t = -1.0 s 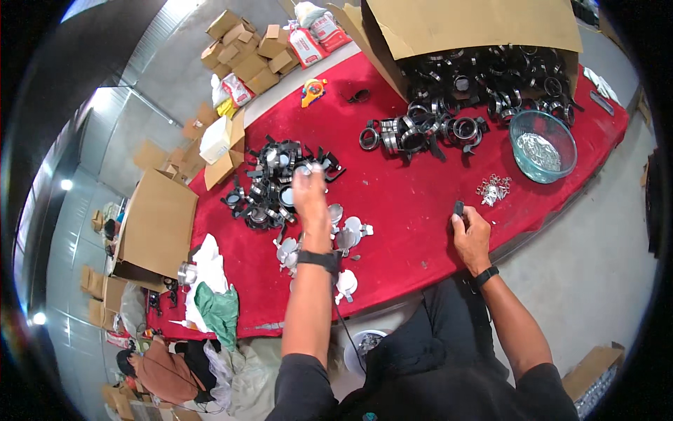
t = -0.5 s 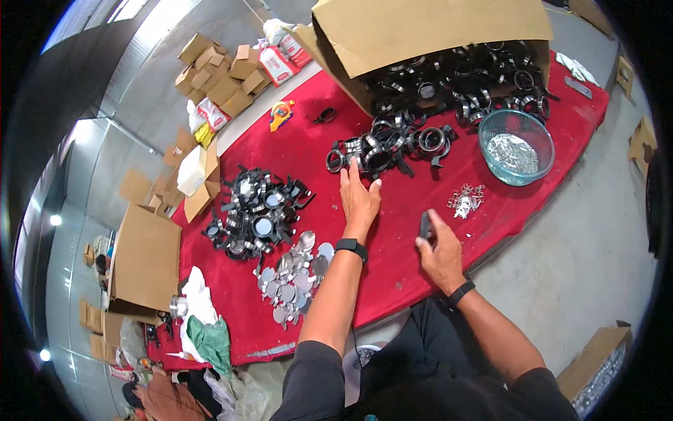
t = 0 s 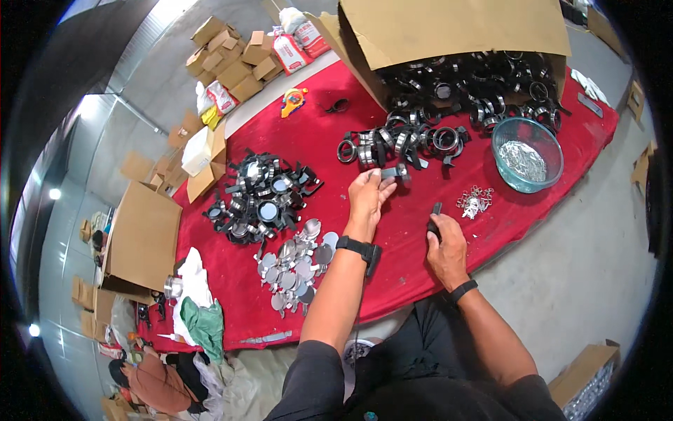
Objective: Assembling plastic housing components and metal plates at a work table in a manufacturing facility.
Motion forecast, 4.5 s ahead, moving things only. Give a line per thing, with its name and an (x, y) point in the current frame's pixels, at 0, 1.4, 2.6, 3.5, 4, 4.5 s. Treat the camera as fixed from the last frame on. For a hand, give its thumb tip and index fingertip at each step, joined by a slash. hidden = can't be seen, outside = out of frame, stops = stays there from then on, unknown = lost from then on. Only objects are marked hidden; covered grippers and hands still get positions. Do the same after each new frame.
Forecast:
black plastic ring housing with handle: (395, 174) (393, 241) (384, 244) (405, 239) (400, 254) (399, 262)
round metal plate with tab: (330, 241) (334, 288) (398, 250) (438, 258) (439, 257) (400, 245)
left hand: (379, 170)/(384, 170) (340, 311)/(330, 300) (391, 273)/(394, 263) (398, 237)/(395, 224) (395, 258)/(391, 248) (404, 271)/(395, 253)
right hand: (435, 235)/(436, 216) (407, 263)/(411, 255) (396, 269)/(397, 257) (452, 265)/(452, 256) (453, 267)/(455, 258) (418, 252)/(419, 243)

